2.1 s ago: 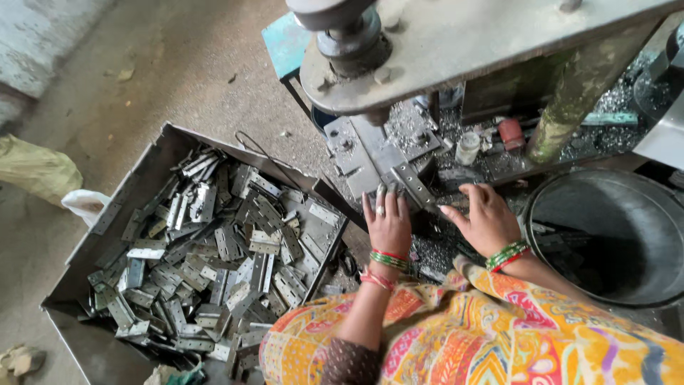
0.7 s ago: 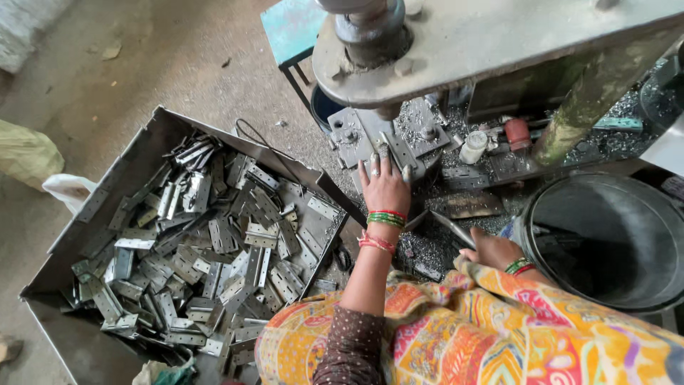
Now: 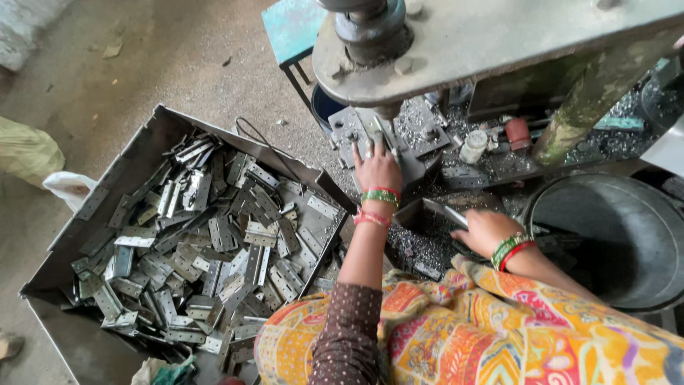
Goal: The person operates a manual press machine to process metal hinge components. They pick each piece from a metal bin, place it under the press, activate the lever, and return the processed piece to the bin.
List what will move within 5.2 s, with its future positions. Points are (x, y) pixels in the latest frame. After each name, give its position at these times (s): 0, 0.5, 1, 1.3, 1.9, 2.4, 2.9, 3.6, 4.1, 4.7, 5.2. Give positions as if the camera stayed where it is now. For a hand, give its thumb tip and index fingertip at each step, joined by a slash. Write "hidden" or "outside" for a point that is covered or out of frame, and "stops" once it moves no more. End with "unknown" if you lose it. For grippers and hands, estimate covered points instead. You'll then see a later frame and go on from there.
steel lever handle: (449, 215) (446, 219) (448, 224) (457, 231) (471, 214) (468, 211) (454, 219) (449, 219) (454, 227) (453, 217) (453, 216)
perforated metal hinge: hidden hidden hidden hidden hidden (258, 247) (272, 232) (396, 162) (394, 156) (385, 142) (380, 129)
left hand: (392, 161)/(388, 159) (396, 167)/(390, 167) (394, 163)/(387, 160) (393, 159)/(392, 159) (269, 257)/(259, 246) (266, 260)/(257, 243) (272, 245)/(269, 223) (409, 183)/(393, 170) (401, 175)/(393, 166) (389, 169)/(388, 164) (393, 159)/(388, 157)
right hand: (458, 241)/(471, 229) (453, 240)/(471, 231) (457, 246)/(473, 237) (466, 246)/(482, 239) (476, 236)/(501, 226) (474, 233)/(497, 225) (461, 242)/(478, 232) (455, 244)/(472, 231) (464, 247)/(479, 238) (464, 243)/(478, 234) (462, 241)/(479, 231)

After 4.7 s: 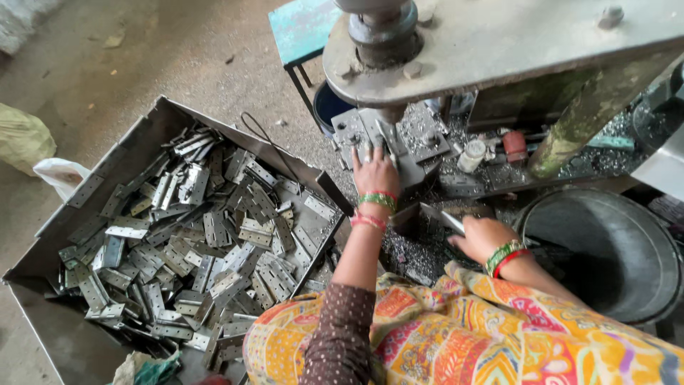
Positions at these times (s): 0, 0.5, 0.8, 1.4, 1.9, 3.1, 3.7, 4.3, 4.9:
steel lever handle: (447, 219) (447, 218) (452, 235) (445, 220) (446, 219) (454, 239) (448, 227) (447, 224) (466, 214)
perforated metal hinge: (385, 141) (380, 128) (379, 126) (416, 187) (379, 164) (389, 148) (383, 134) (380, 131) (377, 119)
left hand: (387, 168)/(386, 163) (392, 158)/(387, 156) (391, 155)/(388, 155) (411, 201)/(410, 195) (388, 178)/(361, 164) (402, 167)/(390, 159) (397, 165)/(390, 164) (396, 163)/(390, 167) (321, 194)/(310, 188)
right hand: (456, 245)/(471, 237) (455, 243)/(471, 234) (458, 253)/(471, 246) (451, 231)/(466, 223) (449, 234)/(466, 224) (460, 259)/(474, 252) (457, 248)/(475, 241) (455, 249)/(473, 242) (472, 238)/(495, 233)

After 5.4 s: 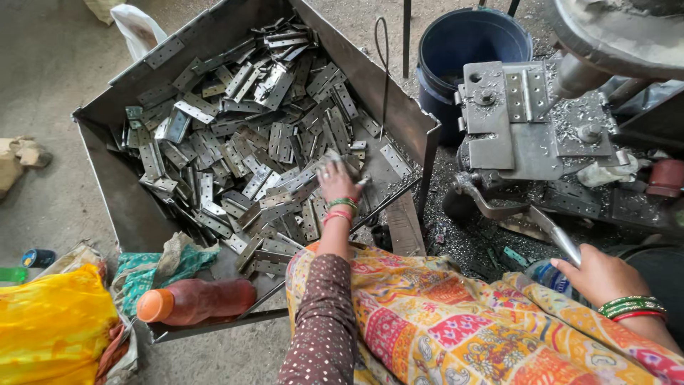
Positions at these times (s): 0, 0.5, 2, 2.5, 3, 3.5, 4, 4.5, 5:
steel lever handle: (558, 235) (551, 236) (539, 225) (538, 227) (540, 226) (547, 230) (575, 239) (571, 233) (557, 231)
perforated metal hinge: hidden (355, 171) (528, 125) (527, 113) (528, 95) (530, 103) (557, 203) (527, 146) (533, 153)
left hand: (366, 183)/(332, 157) (350, 171)/(349, 168) (524, 159)/(512, 155) (519, 145)/(515, 138) (520, 137)/(508, 138) (524, 149)/(512, 144) (533, 194)/(529, 184) (529, 163)/(514, 141) (543, 180)/(517, 160)
right hand: (556, 261)/(586, 267) (550, 260)/(575, 262) (537, 257)/(555, 258) (537, 257)/(557, 258) (537, 257)/(557, 258) (547, 247)/(568, 247) (587, 234)/(635, 219) (587, 235)/(626, 223) (571, 242)/(600, 235)

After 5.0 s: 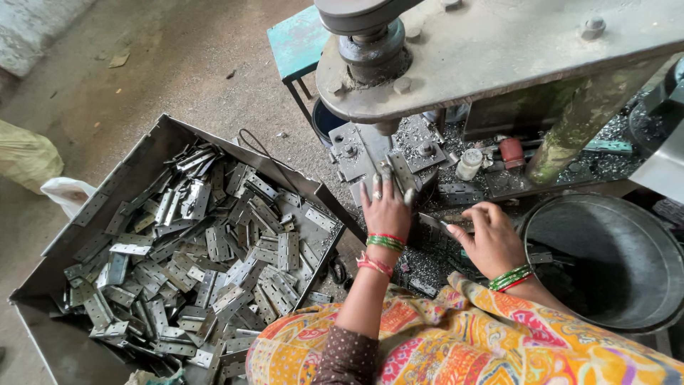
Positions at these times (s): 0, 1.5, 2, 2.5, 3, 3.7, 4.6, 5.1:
steel lever handle: (439, 225) (450, 234) (451, 232) (460, 237) (461, 221) (452, 226) (448, 227) (450, 234)
perforated metal hinge: (394, 173) (386, 152) (379, 137) (372, 131) stops
perforated metal hinge: hidden hidden hidden hidden (277, 227) (306, 187) (392, 166) (392, 164)
left hand: (414, 189)/(394, 181) (395, 175)/(391, 175) (396, 170)/(389, 169) (389, 179)/(386, 168) (289, 234)/(281, 230) (312, 202)/(309, 196) (410, 185)/(393, 179) (407, 184)/(395, 178)
right hand: (451, 229)/(469, 215) (458, 255)/(473, 248) (458, 254)/(473, 246) (464, 258)/(486, 252) (464, 240)/(487, 236) (456, 243)/(475, 238) (454, 248)/(471, 243) (458, 253)/(476, 247)

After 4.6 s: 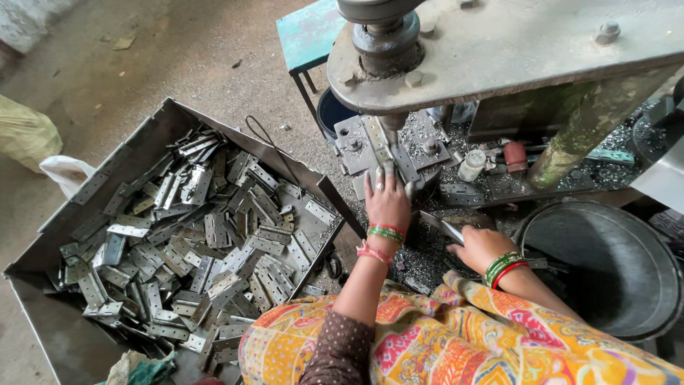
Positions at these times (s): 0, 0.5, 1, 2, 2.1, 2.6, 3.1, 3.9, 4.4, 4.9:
perforated metal hinge: (395, 164) (396, 161) (395, 154) (387, 139) (386, 149) (382, 135) (383, 134) (386, 166) (400, 162) (397, 155)
left hand: (412, 184)/(396, 176) (409, 182)/(397, 175) (403, 185)/(395, 180) (398, 173)/(392, 170) (397, 170)/(393, 169) (394, 165)/(389, 162) (397, 156)/(391, 153) (403, 191)/(405, 176) (416, 183)/(399, 174) (407, 182)/(398, 180)
right hand: (451, 249)/(469, 245) (455, 254)/(473, 249) (458, 260)/(473, 257) (455, 259)/(471, 255) (453, 252)/(469, 246) (454, 252)/(471, 244) (456, 249)/(472, 246) (460, 218)/(481, 203) (456, 222)/(475, 210) (457, 263)/(472, 254)

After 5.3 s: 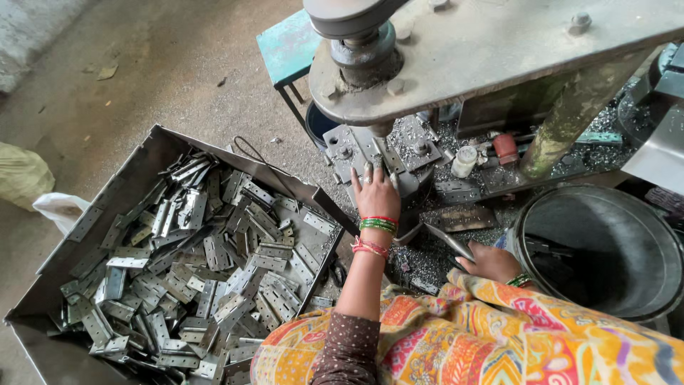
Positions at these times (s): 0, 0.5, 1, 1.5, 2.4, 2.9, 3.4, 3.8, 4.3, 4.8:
steel lever handle: (450, 242) (449, 234) (449, 241) (449, 240) (440, 190) (440, 190) (440, 190) (440, 190) (440, 190) (433, 204)
perforated metal hinge: (384, 156) (378, 148) (373, 148) (367, 140) (370, 134) stops
perforated metal hinge: hidden hidden hidden hidden hidden hidden hidden (270, 263) (285, 268) (379, 170)
left hand: (395, 174)/(384, 173) (388, 172)/(381, 170) (386, 175)/(381, 170) (381, 165)/(378, 166) (372, 273)/(369, 258) (365, 270)/(363, 255) (290, 254)/(285, 241) (282, 271)/(273, 258) (282, 272)/(287, 262) (401, 197)/(397, 182)
right hand: (458, 258)/(472, 252) (456, 250)/(476, 247) (456, 259)/(469, 252) (456, 257)/(471, 254) (478, 297)/(491, 261) (449, 269)/(454, 241) (429, 281)/(434, 257) (412, 263)/(417, 239) (416, 197)/(415, 159) (435, 218)/(450, 209)

